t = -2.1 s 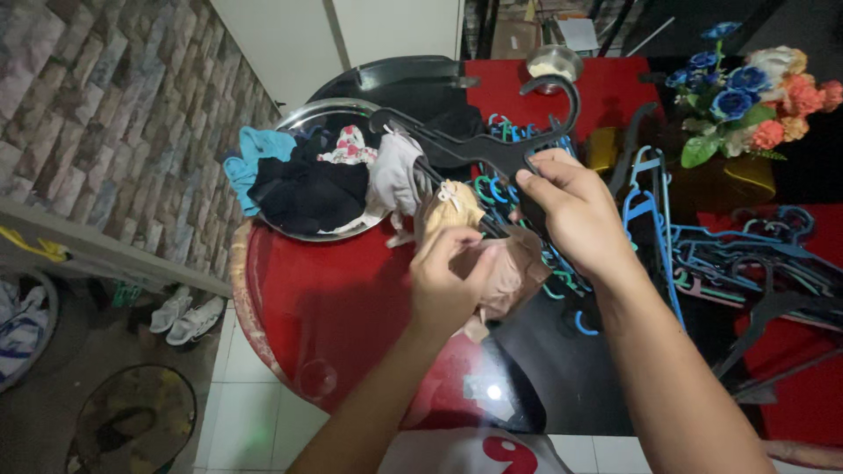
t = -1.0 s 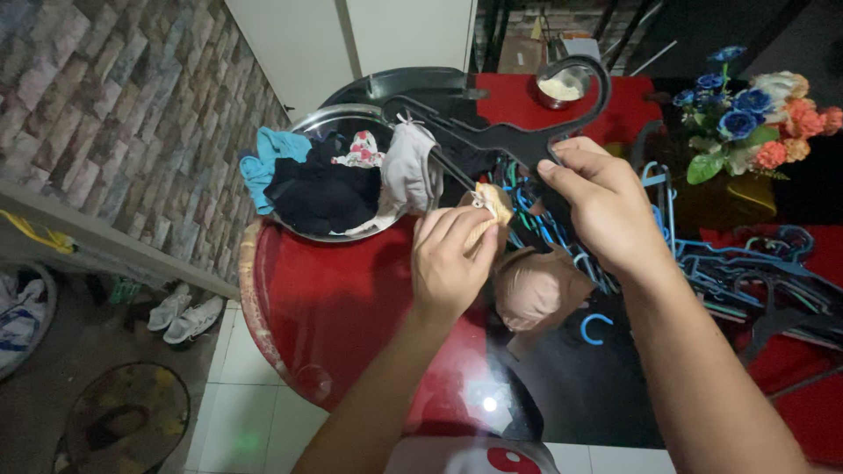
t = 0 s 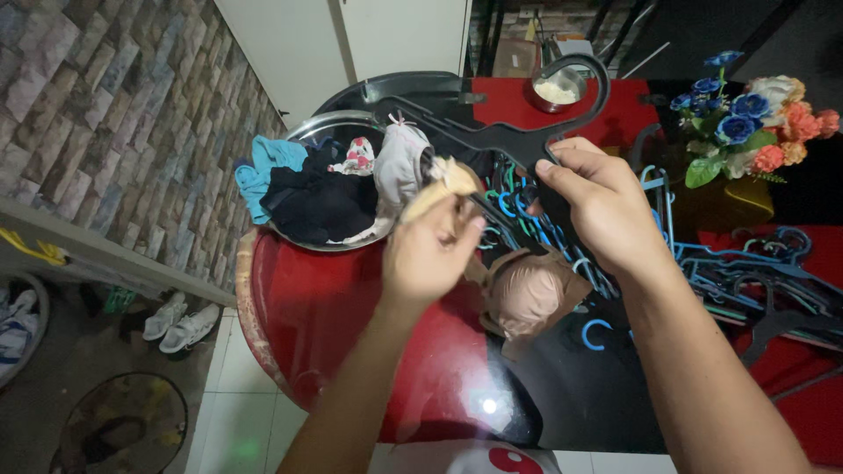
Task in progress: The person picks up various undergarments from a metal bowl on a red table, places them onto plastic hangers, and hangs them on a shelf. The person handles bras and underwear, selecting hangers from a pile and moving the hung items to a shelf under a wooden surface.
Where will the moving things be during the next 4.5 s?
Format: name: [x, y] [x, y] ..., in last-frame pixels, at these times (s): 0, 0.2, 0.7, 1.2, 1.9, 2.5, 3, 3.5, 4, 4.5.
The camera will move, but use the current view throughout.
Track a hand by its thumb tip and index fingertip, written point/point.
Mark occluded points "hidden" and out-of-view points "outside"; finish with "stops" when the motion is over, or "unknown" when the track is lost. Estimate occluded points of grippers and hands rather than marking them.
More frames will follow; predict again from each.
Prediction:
black plastic hanger: [520, 144] [516, 145] [514, 149] [530, 142] [559, 141] [545, 127] [543, 128] [553, 117] [541, 129] [541, 134]
pale lavender bra: [400, 169] [397, 163] [395, 173] [407, 161] [434, 151] [420, 139] [421, 144] [429, 131] [413, 150] [417, 150]
pale yellow bra: [439, 195] [437, 200] [434, 202] [445, 193] [467, 184] [455, 173] [455, 178] [461, 164] [447, 181] [450, 180]
beige padded bra: [532, 295] [528, 296] [501, 283] [479, 241] [498, 237] [486, 226] [488, 230] [492, 219] [480, 232] [483, 230]
black bra: [321, 201] [321, 201] [321, 201] [321, 201] [316, 174] [314, 212] [315, 210] [295, 209] [309, 237] [334, 252]
left hand: [481, 222]/[457, 198] [505, 246]/[495, 242] [501, 250]/[497, 244] [351, 180]/[347, 179] [332, 180]/[301, 167] [332, 241]/[307, 223] [349, 226]/[329, 214] [347, 232]/[325, 221] [332, 212]/[331, 224] [377, 284]/[361, 298]
right hand: [541, 166]/[526, 171] [535, 167]/[522, 173] [535, 170]/[521, 173] [551, 166]/[539, 169] [582, 165]/[566, 168] [565, 149]/[551, 160] [564, 151]/[550, 156] [573, 141]/[564, 145] [562, 148]/[552, 154] [560, 156]/[550, 160]

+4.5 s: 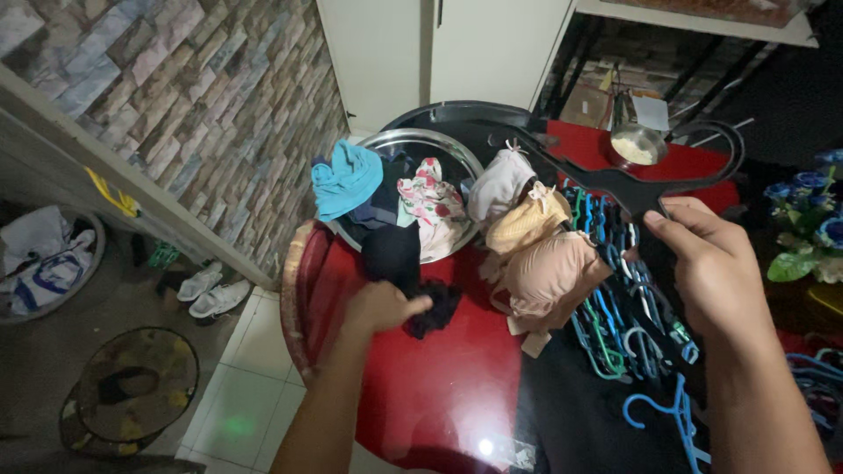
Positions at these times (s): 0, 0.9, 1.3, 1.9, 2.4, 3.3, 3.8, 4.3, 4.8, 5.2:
black plastic hanger: [635, 192] [636, 189] [624, 189] [602, 200] [607, 205] [640, 188] [655, 184] [655, 182] [626, 191] [626, 195]
pale lavender bra: [499, 184] [504, 181] [496, 172] [489, 191] [482, 202] [507, 174] [517, 169] [513, 167] [495, 181] [507, 181]
pale yellow bra: [527, 220] [533, 217] [536, 186] [522, 224] [517, 228] [535, 213] [543, 211] [541, 211] [525, 222] [533, 223]
beige padded bra: [552, 276] [555, 275] [547, 328] [541, 296] [536, 270] [551, 267] [561, 270] [558, 269] [541, 269] [546, 268]
black bra: [402, 270] [346, 103] [545, 284] [591, 302] [631, 328] [612, 333] [616, 336] [628, 349] [633, 353] [650, 349]
left hand: [421, 302]/[402, 312] [335, 139]/[306, 73] [477, 257]/[481, 221] [561, 281]/[558, 262] [591, 339]/[586, 292] [531, 351]/[518, 325] [520, 356]/[515, 336] [550, 363]/[526, 360] [631, 297]/[608, 298] [629, 330]/[607, 304]
right hand: [652, 219]/[639, 220] [656, 217]/[642, 224] [646, 215]/[629, 216] [622, 227]/[613, 229] [624, 231]/[612, 236] [655, 220]/[638, 231] [673, 216]/[657, 225] [675, 213]/[661, 216] [644, 223]/[630, 229] [641, 225]/[628, 230]

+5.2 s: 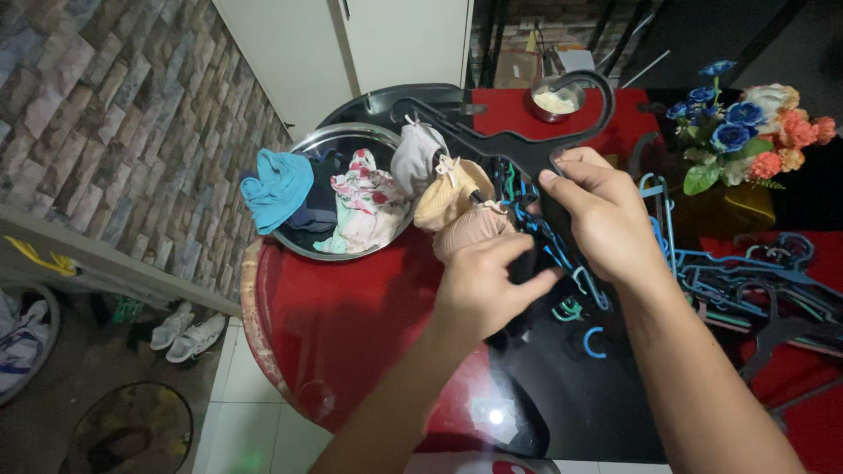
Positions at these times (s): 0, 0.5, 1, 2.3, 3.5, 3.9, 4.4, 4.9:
black plastic hanger: [527, 150] [521, 154] [539, 147] [584, 63] [574, 36] [580, 30] [583, 51] [561, 64]
pale lavender bra: [418, 158] [412, 166] [427, 152] [418, 107] [408, 112] [401, 109] [415, 112] [404, 148]
pale yellow bra: [450, 194] [446, 197] [463, 186] [466, 144] [464, 133] [457, 137] [498, 152] [477, 172]
beige padded bra: [472, 234] [451, 247] [488, 240] [510, 202] [539, 183] [563, 208] [561, 236] [574, 229]
black bra: [529, 283] [530, 302] [554, 277] [579, 253] [638, 260] [632, 267] [659, 272] [652, 267]
left hand: [552, 275]/[531, 256] [527, 241]/[525, 238] [551, 309]/[532, 286] [532, 312]/[523, 301] [546, 196]/[515, 157] [563, 206]/[536, 174] [504, 165]/[484, 150] [575, 221]/[554, 189]
right hand: [545, 176]/[536, 183] [541, 180]/[537, 187] [556, 174]/[547, 184] [616, 92]/[612, 92] [608, 67]/[595, 73] [613, 62]/[599, 69] [615, 77]/[598, 77] [595, 87]/[583, 92]

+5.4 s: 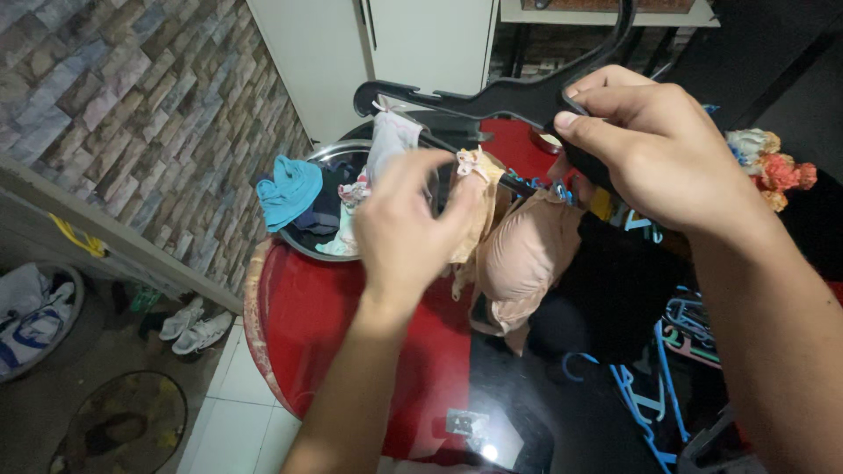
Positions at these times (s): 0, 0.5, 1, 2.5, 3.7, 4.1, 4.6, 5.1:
black plastic hanger: [537, 100] [514, 97] [311, 194] hidden hidden hidden hidden hidden
pale lavender bra: [393, 142] [372, 172] [220, 381] hidden hidden hidden hidden hidden
pale yellow bra: [474, 198] [450, 209] [307, 324] hidden hidden hidden hidden hidden
beige padded bra: [527, 257] [522, 245] [401, 307] hidden hidden hidden hidden hidden
black bra: [609, 287] [611, 264] [498, 262] hidden hidden hidden hidden hidden
left hand: [473, 178]/[446, 155] [380, 145]/[350, 121] [259, 252]/[239, 235] unknown
right hand: [565, 122]/[556, 136] [544, 113]/[540, 125] [370, 183]/[390, 200] unknown

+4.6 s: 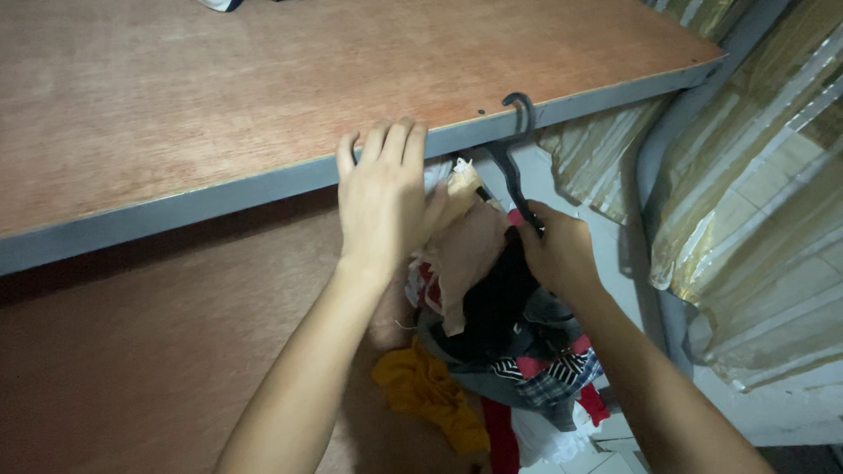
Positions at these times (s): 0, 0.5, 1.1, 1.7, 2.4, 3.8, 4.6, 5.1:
black plastic hanger: [501, 155] [483, 160] [482, 162] [488, 172] [484, 176] [465, 133] [465, 133] hidden
pale lavender bra: [436, 175] hidden hidden hidden hidden [415, 123] hidden hidden
pale yellow bra: [457, 198] [449, 207] [427, 207] [434, 206] [436, 203] [428, 156] [428, 156] hidden
beige padded bra: [468, 253] [467, 256] [449, 256] [454, 250] [449, 250] [460, 204] [460, 204] hidden
black bra: [498, 296] [494, 302] [487, 294] [494, 288] [486, 292] [477, 262] [477, 262] hidden
left hand: [439, 190]/[417, 125] [496, 107]/[489, 87] [487, 105]/[483, 93] [493, 114]/[491, 99] [471, 101]/[489, 95] [478, 230]/[480, 210] [690, 422]/[708, 386] outside
right hand: [519, 222]/[522, 209] [504, 226]/[506, 219] [510, 227]/[514, 197] [509, 153]/[526, 151] [513, 153]/[525, 154] [577, 205]/[588, 202] outside/[836, 460] outside

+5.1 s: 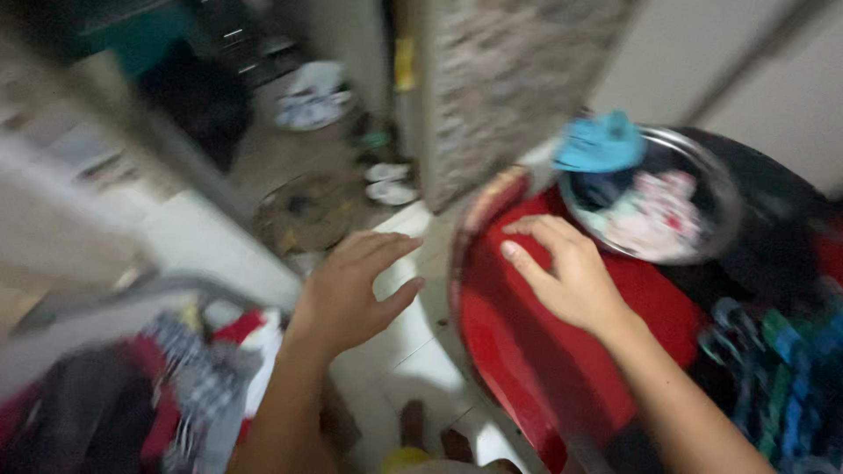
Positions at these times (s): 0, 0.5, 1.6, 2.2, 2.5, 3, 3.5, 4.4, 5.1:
turquoise underwear: [599, 144] [599, 144] [599, 144] [599, 144] [599, 144] [599, 144] [599, 144] [610, 154] [781, 298]
navy blue underwear: [601, 188] [601, 188] [601, 188] [601, 188] [601, 188] [601, 188] [642, 202] [732, 136] [732, 136]
left hand: [420, 282]/[418, 239] [632, 334]/[653, 291] outside outside outside [759, 340]/[785, 305] [613, 216]/[606, 202] [603, 131]/[597, 130] [819, 209]/[828, 202]
right hand: [509, 251]/[512, 234] [742, 366]/[751, 356] outside outside outside outside outside outside [831, 247]/outside

